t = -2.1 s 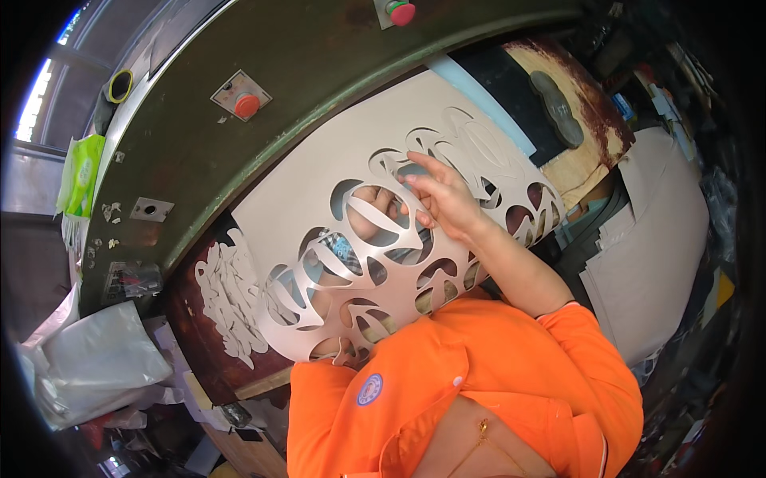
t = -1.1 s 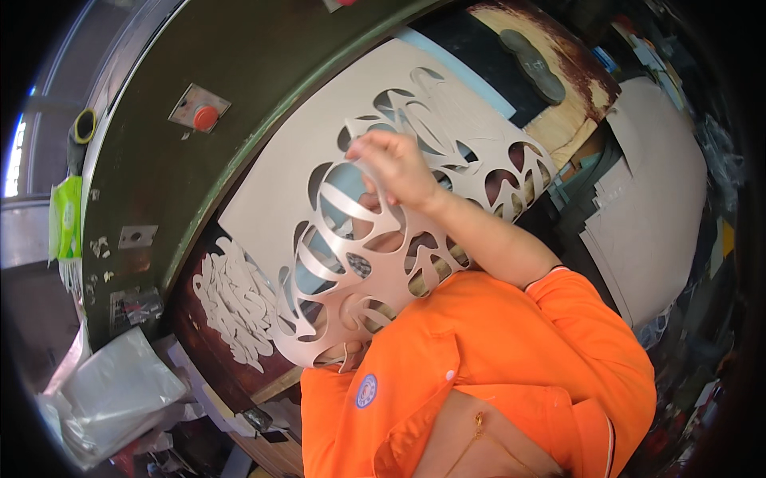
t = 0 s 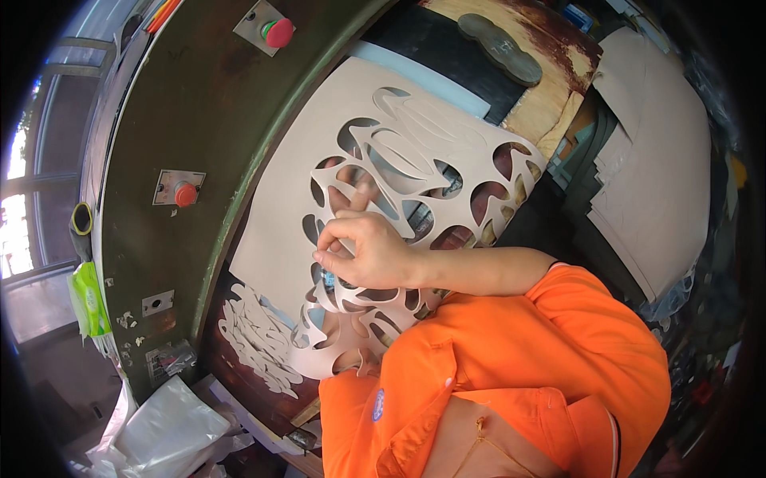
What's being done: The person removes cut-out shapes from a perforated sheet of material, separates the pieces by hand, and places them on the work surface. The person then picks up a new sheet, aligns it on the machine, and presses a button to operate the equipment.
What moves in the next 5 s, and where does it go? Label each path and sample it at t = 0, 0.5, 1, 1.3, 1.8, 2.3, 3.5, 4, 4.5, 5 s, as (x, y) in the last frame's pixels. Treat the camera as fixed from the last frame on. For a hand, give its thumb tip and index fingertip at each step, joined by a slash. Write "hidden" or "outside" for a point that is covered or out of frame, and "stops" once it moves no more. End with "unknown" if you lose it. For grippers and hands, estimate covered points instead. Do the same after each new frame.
perforated beige sheet: (371, 209) (373, 210) (364, 212) (345, 250) (359, 254) (361, 255) (390, 210) (386, 216) (366, 201) (365, 229)
left hand: (346, 192)/(353, 177) (336, 224)/(338, 205) (345, 226)/(338, 206) (320, 249)/(303, 234) (260, 325)/(249, 312) (313, 316)/(297, 305) (382, 286)/(377, 290) (381, 244)/(372, 230) (450, 191)/(449, 191) (457, 185)/(446, 182)
right hand: (318, 258)/(330, 254) (324, 241)/(330, 239) (328, 244)/(330, 243) (362, 171)/(359, 182) (372, 191)/(370, 191) (445, 171)/(446, 147) (462, 208)/(471, 198) (476, 148)/(482, 147) (512, 111)/(510, 105) (502, 132)/(486, 112)

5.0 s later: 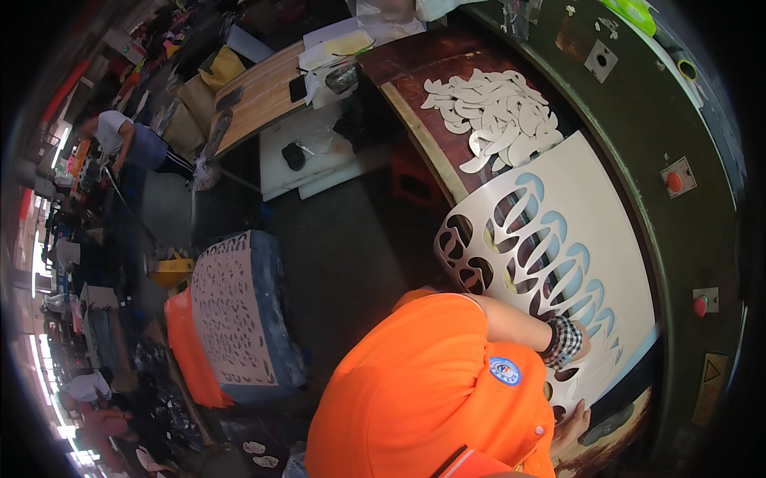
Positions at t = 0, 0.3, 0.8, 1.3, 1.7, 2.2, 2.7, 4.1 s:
perforated beige sheet: (557, 269) (560, 269) (588, 319) (592, 317) (596, 318) (599, 318) (590, 309) (598, 304)
bunch of beige cut-out pieces: hidden hidden (587, 382) (606, 349) (609, 347) (605, 347) (592, 340) (636, 283)
beige cut-out piece: hidden hidden hidden hidden hidden hidden (574, 349) (598, 412)
left hand: (557, 358)/(560, 351) (556, 358)/(557, 350) (568, 397)/(585, 386) (614, 345)/(620, 339) (590, 372)/(605, 348) (601, 345)/(620, 335) (581, 341)/(596, 338) (638, 285)/(636, 290)
right hand: (578, 407)/(585, 398) (572, 404)/(577, 397) (572, 402)/(574, 391) (584, 384)/(582, 377) (595, 388)/(592, 367) (600, 386)/(597, 366) (576, 356)/(561, 360) (593, 420)/(592, 419)

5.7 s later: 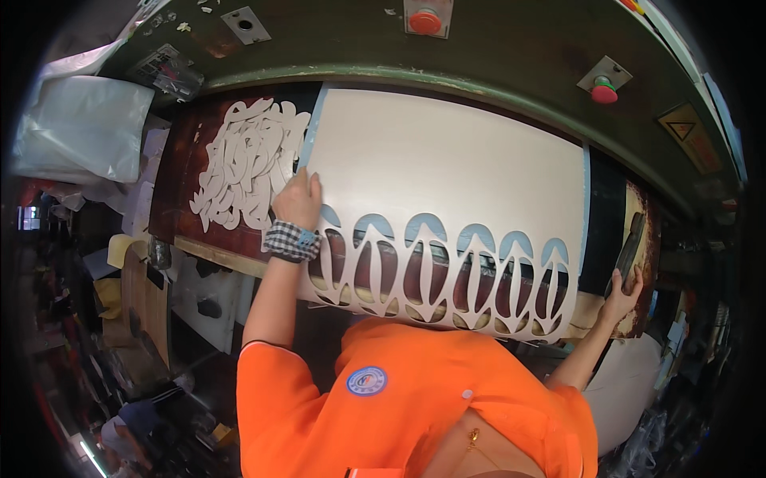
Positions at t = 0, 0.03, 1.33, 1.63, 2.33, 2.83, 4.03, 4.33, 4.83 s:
perforated beige sheet: (437, 215) (441, 215) (426, 224) (425, 224) (441, 308) (437, 341) (424, 369) (435, 370) (442, 348)
grey sole-shaped cutting die: (630, 251) (628, 244) (356, 153) (356, 153) (356, 153) (371, 273) hidden hidden (411, 309)
sliding press table with blue cutting board: (425, 197) (425, 197) (390, 218) (450, 232) (467, 344) (408, 371) (413, 397) (428, 366) (424, 374)
left hand: (315, 177)/(305, 167) (317, 175)/(307, 163) (304, 223)/(300, 223) (293, 207)/(283, 208) (296, 330)/(293, 321) (322, 374)/(312, 365) (317, 361)/(311, 352) (309, 357)/(306, 353) (309, 356)/(309, 350)
right hand: (613, 269)/(631, 262) (612, 270)/(631, 262) (604, 171)/(598, 179) (545, 202)/(558, 204) (440, 349)/(458, 343) (360, 354)/(391, 313) (538, 415)/(548, 420) (553, 394)/(551, 390) (449, 340)/(487, 316)

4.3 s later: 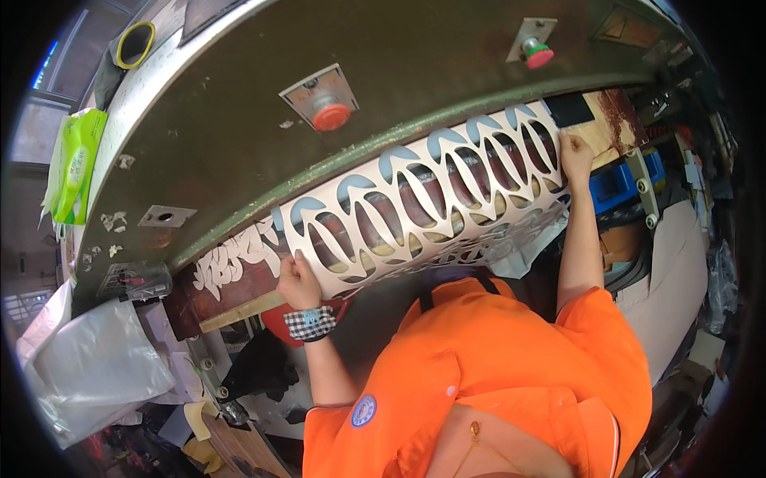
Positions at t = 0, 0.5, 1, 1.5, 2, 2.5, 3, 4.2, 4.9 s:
perforated beige sheet: (425, 191) (412, 168) (387, 155) (395, 160) (401, 159) (470, 236) (455, 245) (441, 259) (465, 240)
grey sole-shaped cutting die: hidden (334, 135) (351, 99) (358, 99) (358, 99) (358, 99) (395, 211) (463, 179) (455, 182)
sliding press table with blue cutting board: (419, 197) (388, 166) (350, 150) (370, 156) (427, 136) (489, 210) (472, 243) (448, 257) (463, 244)
left hand: (297, 252)/(298, 257) (296, 250)/(299, 254) (307, 253)/(300, 253) (295, 240)/(289, 242) (273, 230)/(269, 236) (341, 295)/(325, 291) (333, 349)/(318, 344) (339, 339)/(330, 339) (321, 335)/(325, 338)
right hand: (560, 133)/(559, 139) (383, 131)/(392, 94) (367, 129)/(366, 85) (401, 53)/(412, 43) (460, 46)/(475, 38) (565, 188)/(562, 186) (419, 284)/(419, 235) (501, 82)/(521, 94) (571, 142)/(577, 147)

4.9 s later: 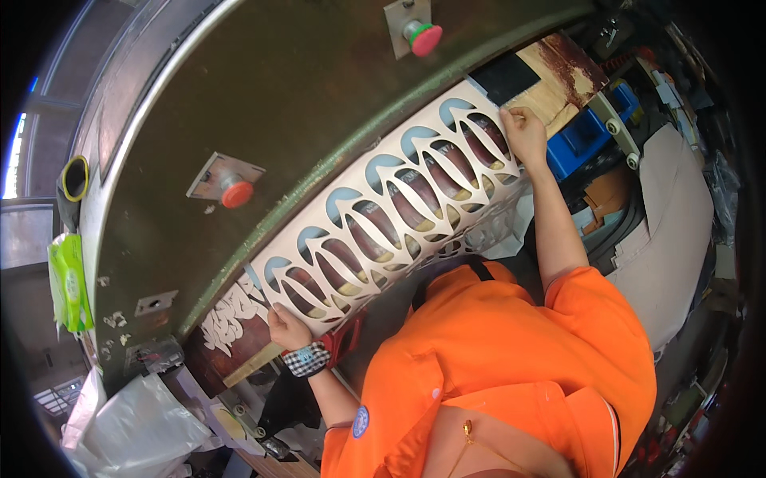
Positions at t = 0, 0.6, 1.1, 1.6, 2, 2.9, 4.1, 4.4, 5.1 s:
perforated beige sheet: (389, 209) (373, 211) (363, 198) (342, 217) (354, 223) (361, 214) (332, 103) (322, 99) (324, 69)
grey sole-shaped cutting die: (374, 162) (370, 161) (418, 146) (401, 137) (401, 137) (401, 137) (401, 137) hidden hidden
sliding press table with blue cutting board: (389, 209) (375, 221) (366, 215) (329, 224) (305, 233) (321, 215) (323, 87) (317, 76) (332, 78)
left hand: (275, 304)/(279, 303) (287, 306)/(288, 304) (288, 302)/(280, 300) (279, 286)/(269, 287) (291, 250)/(288, 253) (306, 257)/(304, 259) (246, 227)/(262, 230) (219, 198)/(235, 204) (216, 192)/(228, 207)
right hand: (502, 110)/(510, 113) (380, 198)/(387, 157) (422, 182)/(440, 155) (422, 95)/(433, 99) (443, 93)/(449, 90) (456, 101)/(465, 83) outside outside outside

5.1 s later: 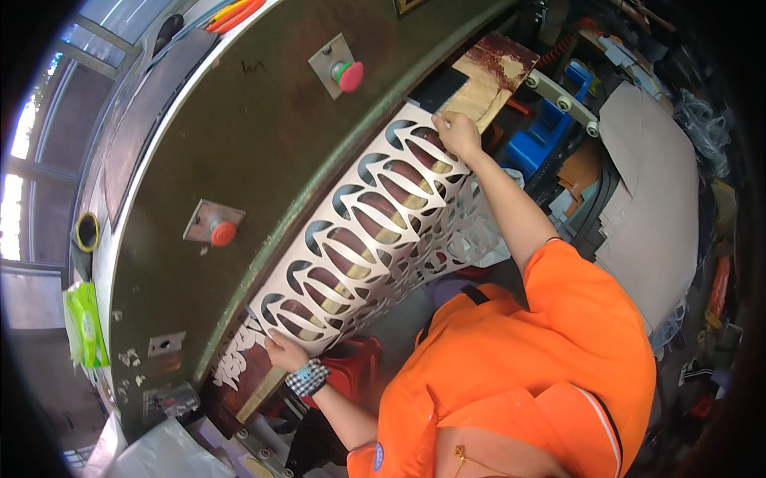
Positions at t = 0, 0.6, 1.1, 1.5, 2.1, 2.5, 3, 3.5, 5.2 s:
perforated beige sheet: (365, 227) (360, 260) (354, 261) (364, 282) (362, 300) (362, 296) (359, 287) (374, 263) (382, 251)
grey sole-shaped cutting die: hidden (432, 172) (500, 176) (493, 202) stops
sliding press table with blue cutting board: (365, 221) (356, 261) (328, 266) stops
bunch of beige cut-out pieces: hidden hidden hidden hidden (301, 310) (291, 311) (205, 316) hidden hidden
left hand: (269, 329)/(278, 335) (259, 320)/(247, 316) (248, 303)/(238, 303) (293, 316)/(290, 319) (320, 321)/(289, 291) (293, 310)/(278, 303) (216, 308)/(204, 307) (302, 286)/(293, 267) (304, 289)/(294, 263)
right hand: (435, 119)/(437, 121) (436, 196)/(453, 162) (492, 191)/(509, 180) (391, 252)/(391, 232) (322, 304)/(300, 288) (323, 306)/(296, 294) (348, 304)/(328, 294) (362, 302)/(353, 307) (324, 276)/(311, 273)

